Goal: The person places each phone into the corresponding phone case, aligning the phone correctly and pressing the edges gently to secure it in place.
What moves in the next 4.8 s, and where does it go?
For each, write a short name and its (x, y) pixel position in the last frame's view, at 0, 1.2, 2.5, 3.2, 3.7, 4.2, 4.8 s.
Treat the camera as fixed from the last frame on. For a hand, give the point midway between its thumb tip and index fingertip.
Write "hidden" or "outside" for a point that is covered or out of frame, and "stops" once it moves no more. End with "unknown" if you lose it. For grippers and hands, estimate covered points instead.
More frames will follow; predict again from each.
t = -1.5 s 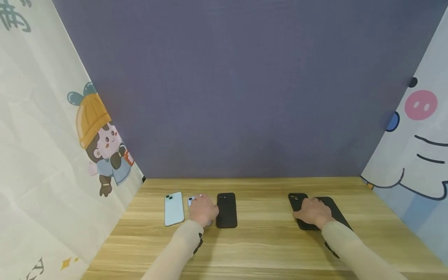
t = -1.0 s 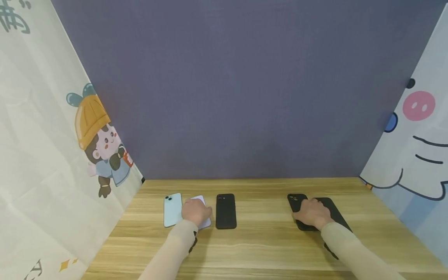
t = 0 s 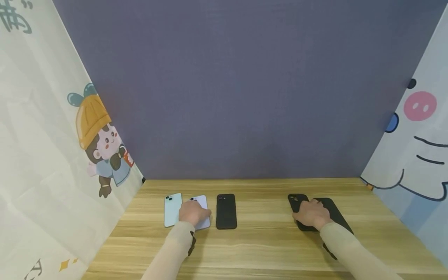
lavender phone: (200, 212) (201, 212) (202, 211) (204, 211) (205, 209) (208, 206) (215, 206)
black phone case: (303, 212) (303, 212) (303, 212) (303, 213) (301, 212) (296, 211) (289, 210)
left hand: (204, 216) (202, 211) (201, 212) (199, 211) (202, 209) (203, 206) (212, 205)
right hand: (302, 216) (302, 217) (302, 216) (302, 216) (301, 215) (297, 216) (291, 212)

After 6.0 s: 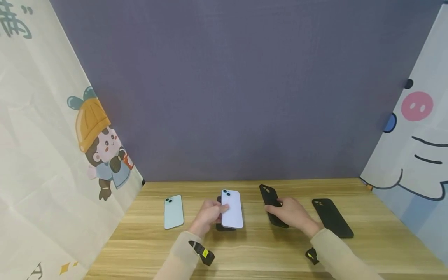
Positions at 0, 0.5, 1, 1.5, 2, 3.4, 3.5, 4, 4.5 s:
lavender phone: (232, 208) (236, 210) (238, 210) (241, 209) (243, 210) (245, 209) (244, 209) (246, 209) (250, 211)
black phone case: (274, 206) (268, 206) (265, 205) (262, 205) (260, 206) (256, 206) (256, 206) (255, 207) (252, 208)
left hand: (229, 209) (234, 210) (236, 210) (238, 209) (241, 210) (246, 208) stops
right hand: (273, 205) (269, 205) (266, 205) (262, 205) (259, 206) (258, 205) (260, 204) (261, 208) (259, 210)

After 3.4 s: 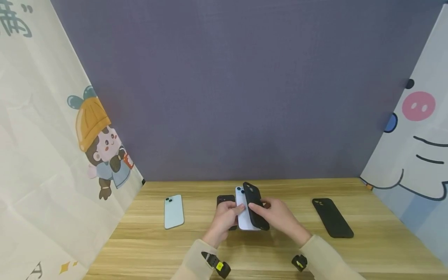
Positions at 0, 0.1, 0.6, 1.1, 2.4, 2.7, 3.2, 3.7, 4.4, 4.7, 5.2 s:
lavender phone: (245, 209) (245, 209) (246, 209) (250, 210) (252, 211) (250, 214) (252, 221) (251, 226) (254, 217) (256, 207) (257, 199)
black phone case: (256, 206) (256, 206) (256, 207) (253, 208) (252, 209) (251, 213) (253, 219) (252, 226) (254, 216) (256, 206) (257, 199)
left hand: (247, 208) (246, 208) (247, 209) (246, 210) (248, 208) (248, 210) (251, 216) (251, 221) (250, 209) (246, 207) (243, 207)
right hand: (258, 205) (260, 203) (262, 208) (259, 210) (260, 208) (263, 205) (265, 205) (269, 216) (272, 209) (275, 205) (277, 200)

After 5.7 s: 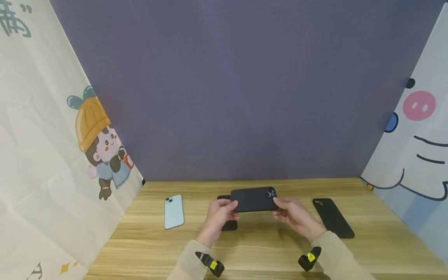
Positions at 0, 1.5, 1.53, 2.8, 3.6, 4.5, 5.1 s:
lavender phone: (254, 200) (252, 205) (252, 205) (256, 210) (257, 211) (256, 216) (257, 219)
black phone case: (254, 199) (252, 205) (252, 205) (256, 210) (257, 211) (256, 216) (257, 219)
left hand: (239, 204) (235, 207) (234, 207) (238, 210) (239, 209) (239, 207) (238, 213)

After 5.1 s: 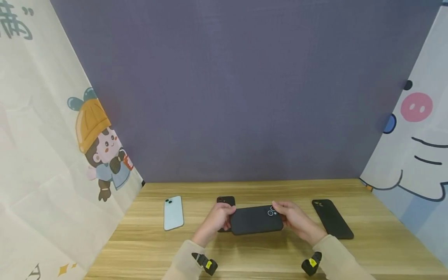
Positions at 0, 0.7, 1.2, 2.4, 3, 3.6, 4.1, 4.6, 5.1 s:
lavender phone: (257, 220) (257, 222) (255, 223) (249, 228) (240, 222) (231, 218) (224, 216) (219, 216) (211, 216)
black phone case: (257, 220) (257, 222) (255, 223) (249, 228) (240, 222) (231, 218) (224, 216) (219, 216) (211, 216)
left hand: (238, 214) (243, 212) (257, 222) (252, 231) (243, 226) (233, 216) (226, 215) (221, 216) (213, 215)
right hand: (273, 210) (271, 211) (268, 211) (269, 216) (276, 216) (286, 213) (292, 214) (301, 215) (310, 214)

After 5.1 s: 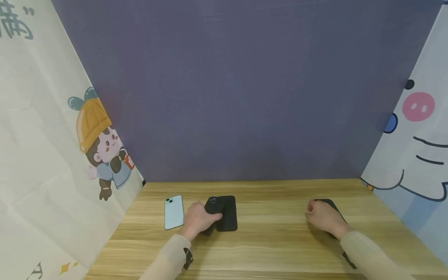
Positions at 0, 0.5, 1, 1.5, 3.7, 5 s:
lavender phone: (211, 215) (206, 214) (203, 214) stops
black phone case: (211, 215) (206, 214) (203, 214) stops
left hand: (214, 214) (209, 214) (208, 216) (206, 217) (191, 211) (177, 215)
right hand: (310, 214) (318, 217) (324, 211) (327, 213) (330, 219) (330, 218)

